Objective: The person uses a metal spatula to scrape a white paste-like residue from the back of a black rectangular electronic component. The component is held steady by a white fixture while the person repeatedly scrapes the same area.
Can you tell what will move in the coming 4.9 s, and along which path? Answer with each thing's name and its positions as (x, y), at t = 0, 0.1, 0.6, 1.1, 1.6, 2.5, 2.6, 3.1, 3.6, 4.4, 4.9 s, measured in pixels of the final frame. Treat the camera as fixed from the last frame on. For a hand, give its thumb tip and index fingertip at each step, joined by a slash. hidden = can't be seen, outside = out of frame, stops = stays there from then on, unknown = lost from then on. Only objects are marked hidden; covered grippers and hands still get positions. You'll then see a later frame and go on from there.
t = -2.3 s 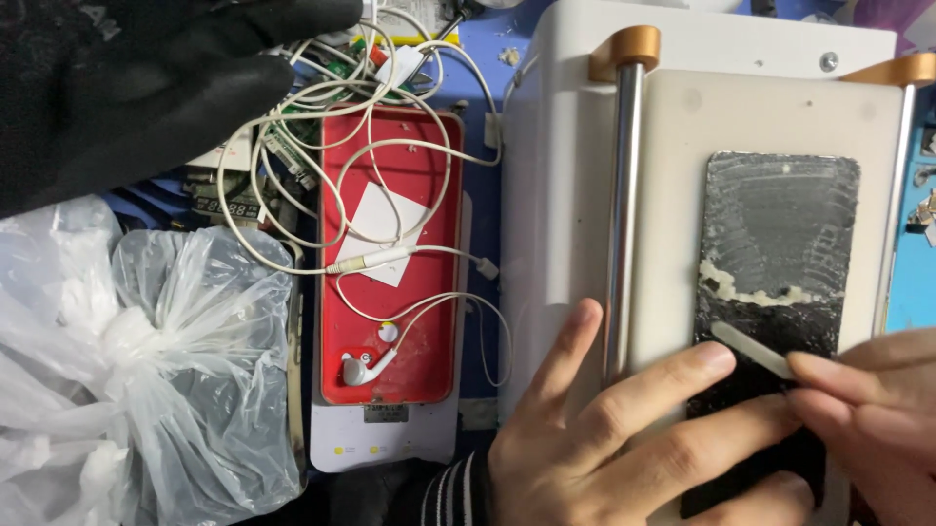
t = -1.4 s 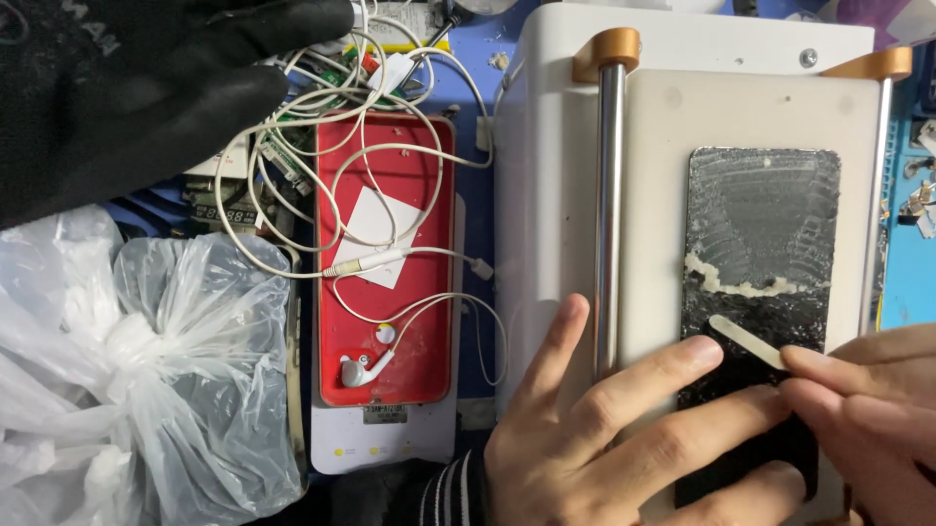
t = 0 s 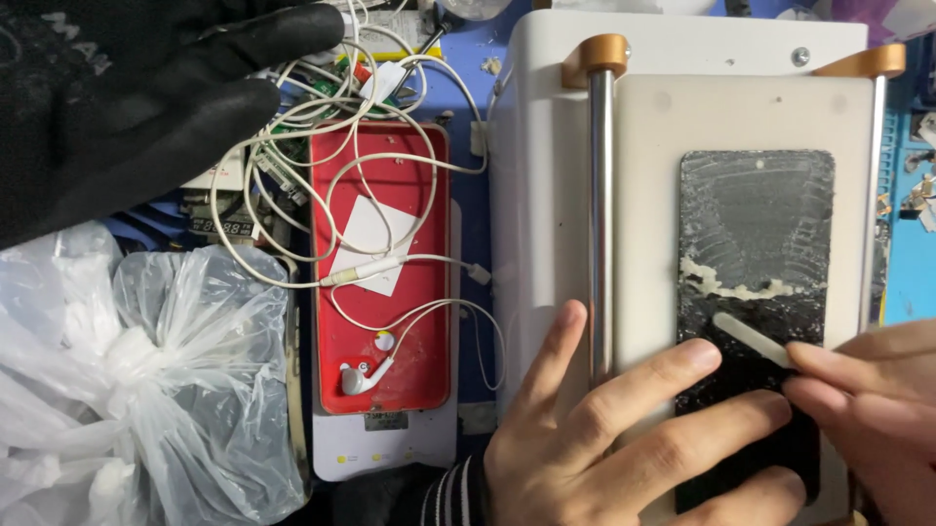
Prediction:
thin metal spatula: (755, 340) (732, 308) (719, 295) (722, 301) (740, 325) (729, 309) (710, 301) (707, 300) (701, 301) (722, 307) (739, 322)
left hand: (768, 461)/(794, 456) (764, 460)/(796, 454) (755, 467)/(788, 459) (751, 471)/(786, 461) (759, 466)/(789, 463) (752, 474)/(778, 469) (747, 472)/(771, 467) (745, 478)/(775, 474) (740, 484)/(773, 475) (748, 481)/(777, 475) (751, 486)/(786, 473)
right hand: (796, 378)/(821, 351) (790, 392)/(831, 351) (774, 366)/(808, 343) (765, 369)/(821, 361) (794, 375)/(834, 358) (756, 369)/(780, 357) (746, 345)/(788, 366) (745, 357)/(793, 363) (751, 374)/(800, 369) (755, 359)/(774, 349) (760, 374)/(807, 377)

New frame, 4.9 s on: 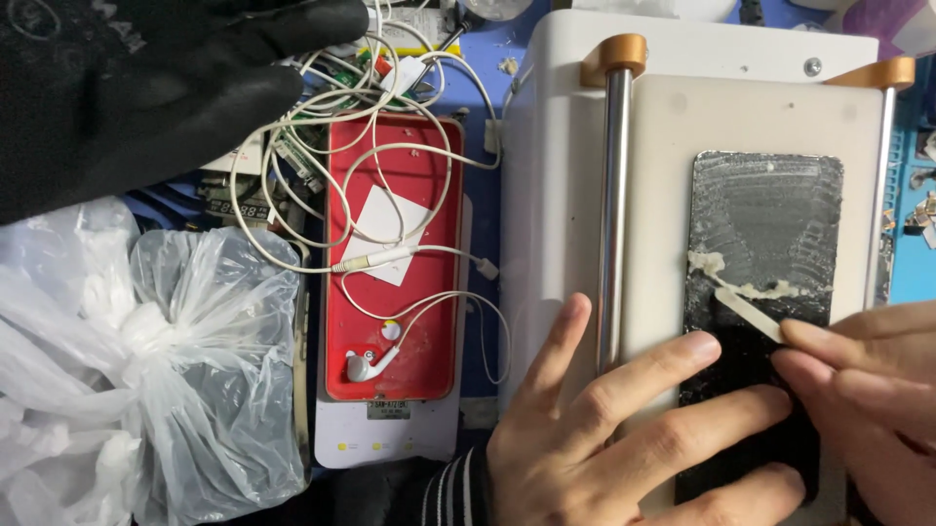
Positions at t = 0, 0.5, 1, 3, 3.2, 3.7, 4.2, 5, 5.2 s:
thin metal spatula: (752, 314) (775, 318) (727, 294) (829, 307) (840, 309) (837, 312) (808, 299) (819, 298) (806, 298)
left hand: (763, 467)/(799, 455) (769, 458)/(790, 450) (769, 457)/(791, 447) (818, 473)/(818, 436) (812, 461)/(800, 446) (799, 440)/(795, 399) (798, 442)/(796, 417) (801, 444)/(797, 424) (794, 449)/(802, 437)
right hand: (770, 366)/(818, 369) (819, 385)/(837, 336) (795, 349)/(827, 346) (930, 326)/(883, 315) (889, 361)/(852, 305) (897, 331)/(880, 321) (904, 308)/(864, 306) (874, 353)/(870, 322) (863, 343)/(857, 317)

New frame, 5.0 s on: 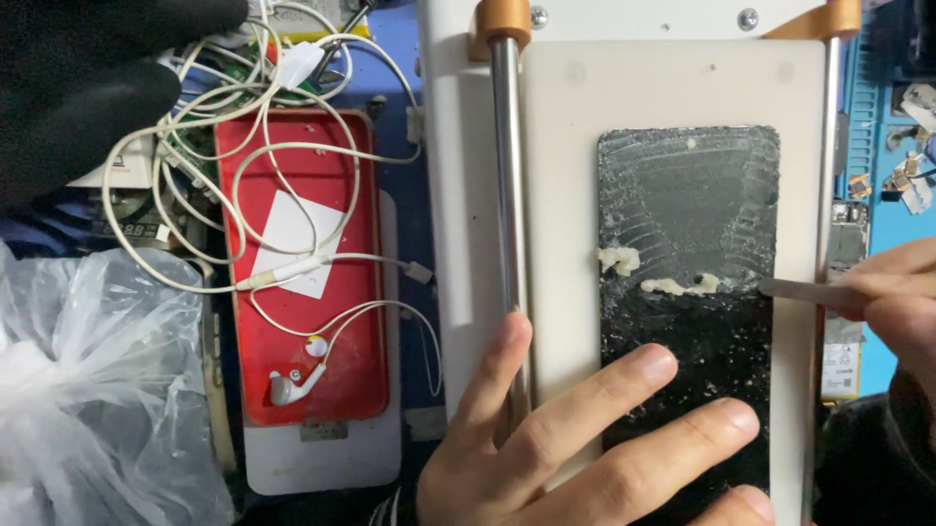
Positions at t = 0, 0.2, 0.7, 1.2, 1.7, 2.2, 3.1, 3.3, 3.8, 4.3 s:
thin metal spatula: (800, 291) (789, 290) (781, 295) (767, 295) (755, 293) (763, 301) (764, 289) (768, 283) (766, 290) (783, 284)
left hand: (757, 479)/(751, 457) (751, 484)/(757, 472) (756, 479)/(755, 464) (749, 497)/(764, 473) (749, 498)/(763, 468) (759, 497)/(769, 467) (754, 494)/(766, 469) (755, 500)/(767, 472) (758, 490)/(767, 466) (755, 492)/(763, 474)
right hand: (862, 351)/(856, 316) (852, 337)/(845, 309) (877, 314)/(848, 294) (839, 335)/(832, 308) (852, 313)/(856, 294) (843, 329)/(838, 304) (852, 305)/(832, 288) (858, 314)/(849, 290) (862, 302)/(832, 305) (843, 310)/(821, 296)

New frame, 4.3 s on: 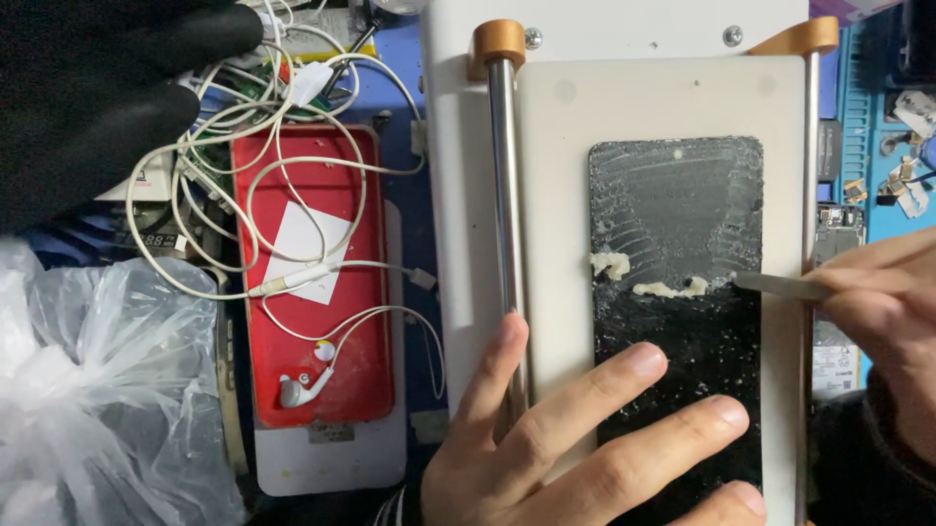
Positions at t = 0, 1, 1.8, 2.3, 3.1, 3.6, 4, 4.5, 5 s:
thin metal spatula: (775, 285) (766, 288) (757, 283) (751, 278) (752, 293) (754, 293) (762, 298) (763, 297) (768, 291)
right hand: (835, 310)/(813, 296) (845, 320)/(833, 299) (837, 314)/(817, 285) (839, 308)/(837, 279) (827, 320)/(825, 295) (827, 323)/(815, 305) (824, 340)/(822, 300) (835, 336)/(848, 292) (835, 319)/(822, 297)

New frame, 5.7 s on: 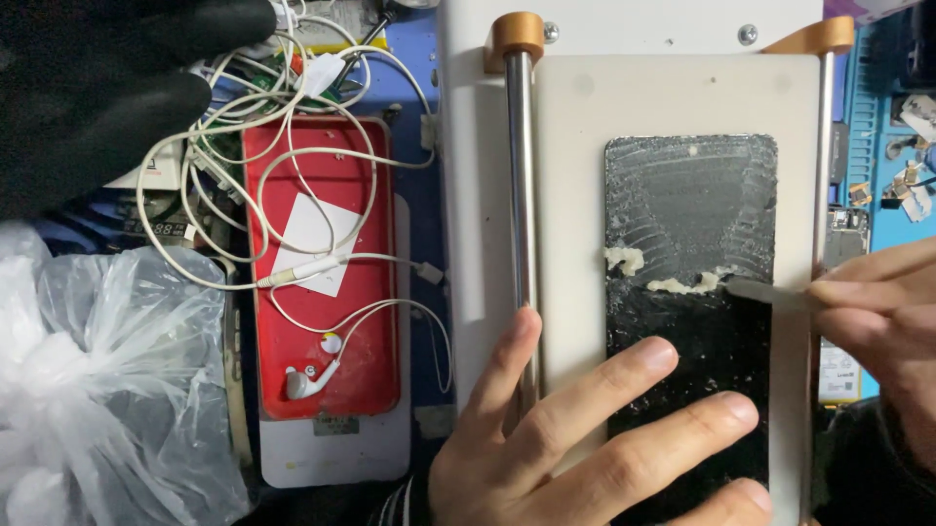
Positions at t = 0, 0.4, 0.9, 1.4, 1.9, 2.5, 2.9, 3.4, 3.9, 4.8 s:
thin metal spatula: (768, 294) (748, 299) (764, 293) (780, 287) (774, 290) (753, 301) (749, 301) (745, 301) (753, 301) (768, 294)
right hand: (833, 335)/(851, 296) (843, 322)/(841, 304) (828, 323)/(826, 301) (847, 315)/(856, 288) (844, 320)/(833, 310) (825, 332)/(828, 314) (828, 339)/(833, 330) (807, 345)/(831, 329) (814, 346)/(826, 331) (822, 337)/(840, 321)

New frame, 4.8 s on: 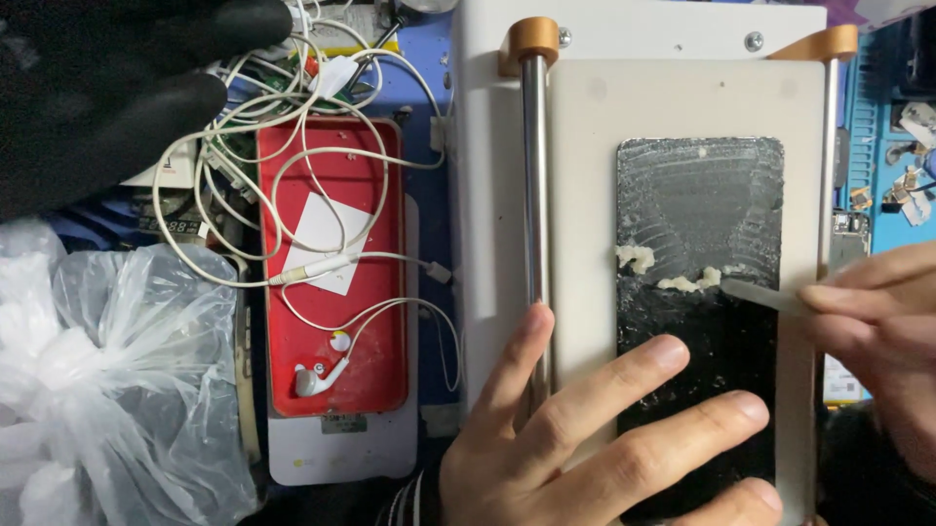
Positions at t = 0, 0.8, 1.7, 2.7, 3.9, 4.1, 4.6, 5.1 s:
thin metal spatula: (762, 295) (753, 292) (735, 286) (760, 294) (741, 298) stops
left hand: (762, 474)/(769, 473) (760, 479)/(765, 468) (756, 481)/(764, 468) (767, 485)/(782, 457) (759, 476)/(764, 473) stops
right hand: (815, 337)/(831, 321) (800, 333)/(826, 320) (790, 329)/(825, 316) (819, 330)/(816, 317) (806, 341)/(822, 323) (803, 340)/(835, 314) (799, 344)/(828, 323) (787, 352)/(806, 336)

